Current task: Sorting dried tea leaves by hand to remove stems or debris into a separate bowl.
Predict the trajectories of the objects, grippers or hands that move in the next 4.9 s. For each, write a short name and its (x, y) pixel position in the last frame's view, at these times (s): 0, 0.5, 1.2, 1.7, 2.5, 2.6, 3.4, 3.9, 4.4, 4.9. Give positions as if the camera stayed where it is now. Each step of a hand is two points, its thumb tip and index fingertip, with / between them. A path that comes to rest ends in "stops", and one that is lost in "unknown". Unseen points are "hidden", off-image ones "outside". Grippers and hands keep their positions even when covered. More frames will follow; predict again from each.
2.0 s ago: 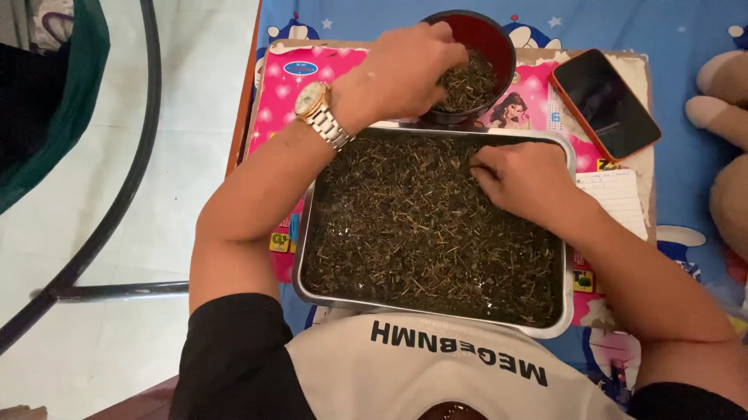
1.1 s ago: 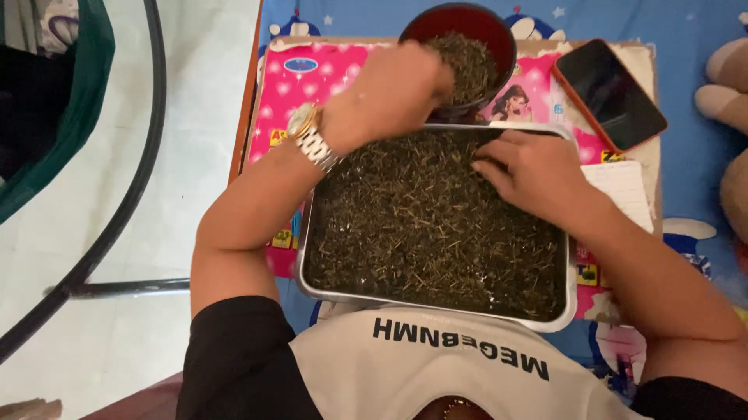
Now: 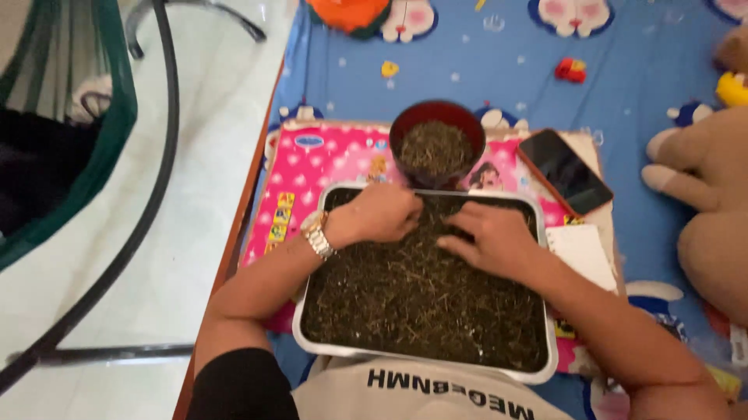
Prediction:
left hand: (411, 226)/(407, 220) (416, 228)/(411, 224) (434, 187)/(432, 189) (414, 244)/(410, 239) (439, 238)/(438, 235) (431, 232)/(430, 228) (417, 240)/(413, 238) (442, 143)/(441, 137) (392, 245)/(391, 235) (418, 254)/(419, 250)
right hand: (441, 242)/(448, 226) (447, 241)/(449, 235) (446, 256)/(454, 238) (445, 248)/(452, 249) (446, 244)/(444, 234) (446, 241)/(444, 235) (442, 252)/(447, 246) (444, 240)/(448, 242) (439, 259)/(444, 243) (443, 250)/(447, 253)

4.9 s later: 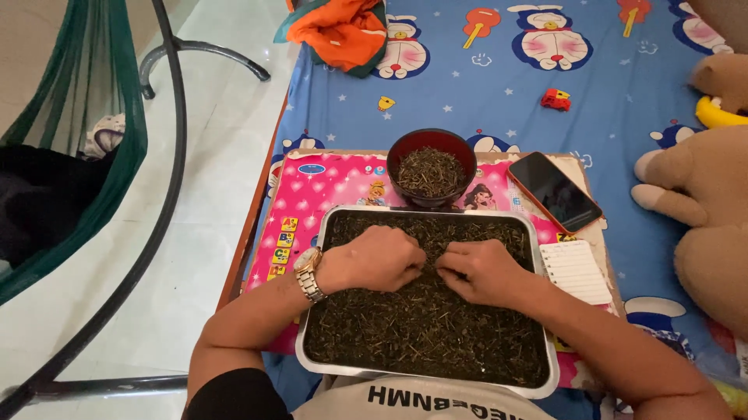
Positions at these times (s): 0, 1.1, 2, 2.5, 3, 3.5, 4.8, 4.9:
left hand: (416, 272)/(416, 269) (426, 223)/(422, 225) (397, 297)/(408, 277) (394, 270)/(384, 262) (406, 262)/(408, 258) (408, 262)/(403, 261) (406, 277)/(404, 273) (403, 276)/(401, 273)
right hand: (439, 269)/(444, 272) (441, 257)/(443, 239) (440, 281)/(439, 271) (441, 266)/(451, 267) (441, 268)/(444, 261) (440, 266)/(443, 260) (438, 274)/(446, 276) (434, 277)/(439, 273)

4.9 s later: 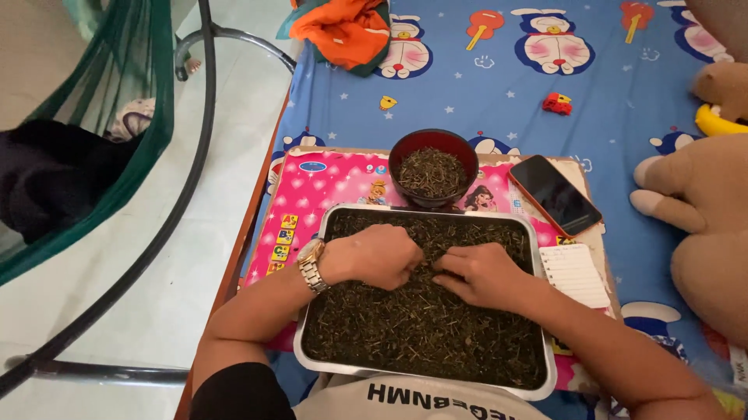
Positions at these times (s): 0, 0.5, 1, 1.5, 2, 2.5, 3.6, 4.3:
small dried tea stem: hidden hidden hidden (440, 247) (449, 247) (453, 231) hidden hidden
left hand: (405, 275)/(402, 272) (423, 186)/(426, 186) (409, 277)/(397, 269) (432, 250)/(434, 247) (445, 253)/(453, 248) (443, 241)/(448, 241) (415, 272)/(410, 269) (410, 282)/(405, 276)
right hand: (435, 277)/(440, 273) (435, 280)/(440, 280) (437, 274)/(455, 271) (447, 251)/(444, 251) (455, 245)/(447, 243) (461, 238)/(459, 225) (448, 266)/(452, 267) (437, 279)/(439, 275)

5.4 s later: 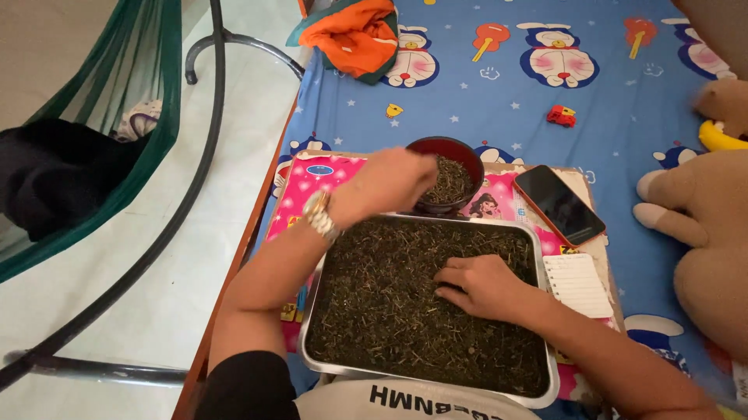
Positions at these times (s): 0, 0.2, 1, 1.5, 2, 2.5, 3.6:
left hand: (426, 184)/(428, 186) (433, 183)/(433, 182) (413, 284)/(400, 284) (409, 271)/(404, 275) (430, 193)/(430, 190) (377, 265)/(382, 250) (421, 277)/(418, 271)
right hand: (436, 288)/(440, 282) (440, 285)/(446, 285) (447, 281)/(452, 284) (447, 279)/(450, 284) (451, 270)/(455, 273) (437, 245)/(437, 231) (449, 172)/(452, 175)

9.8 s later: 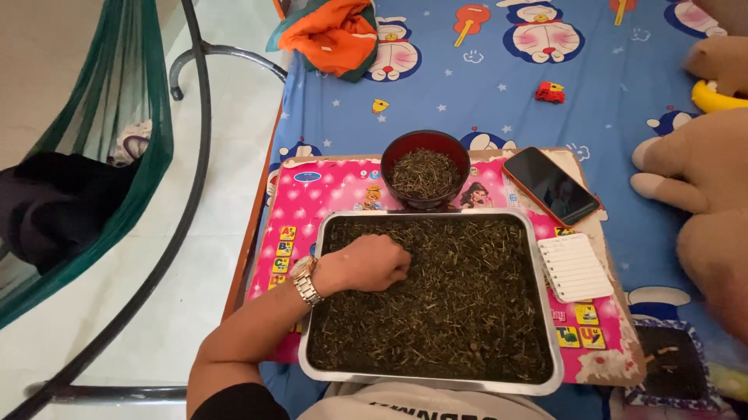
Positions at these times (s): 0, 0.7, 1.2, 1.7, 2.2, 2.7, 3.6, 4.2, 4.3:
left hand: (403, 274)/(394, 271) (405, 278)/(399, 275) (402, 284)/(393, 283) (398, 286)/(393, 285) (403, 277)/(402, 271) (392, 193)/(395, 197) (402, 272)/(398, 271) (431, 253)/(442, 265) (432, 257)/(441, 265)
right hand: (660, 189)/(639, 168) (429, 282)/(430, 277) (425, 279)/(431, 282) (425, 285)/(428, 282) (418, 281)/(422, 272) (420, 283)/(424, 276) (429, 258)/(433, 262) (434, 252)/(434, 254) (436, 255)/(435, 254)

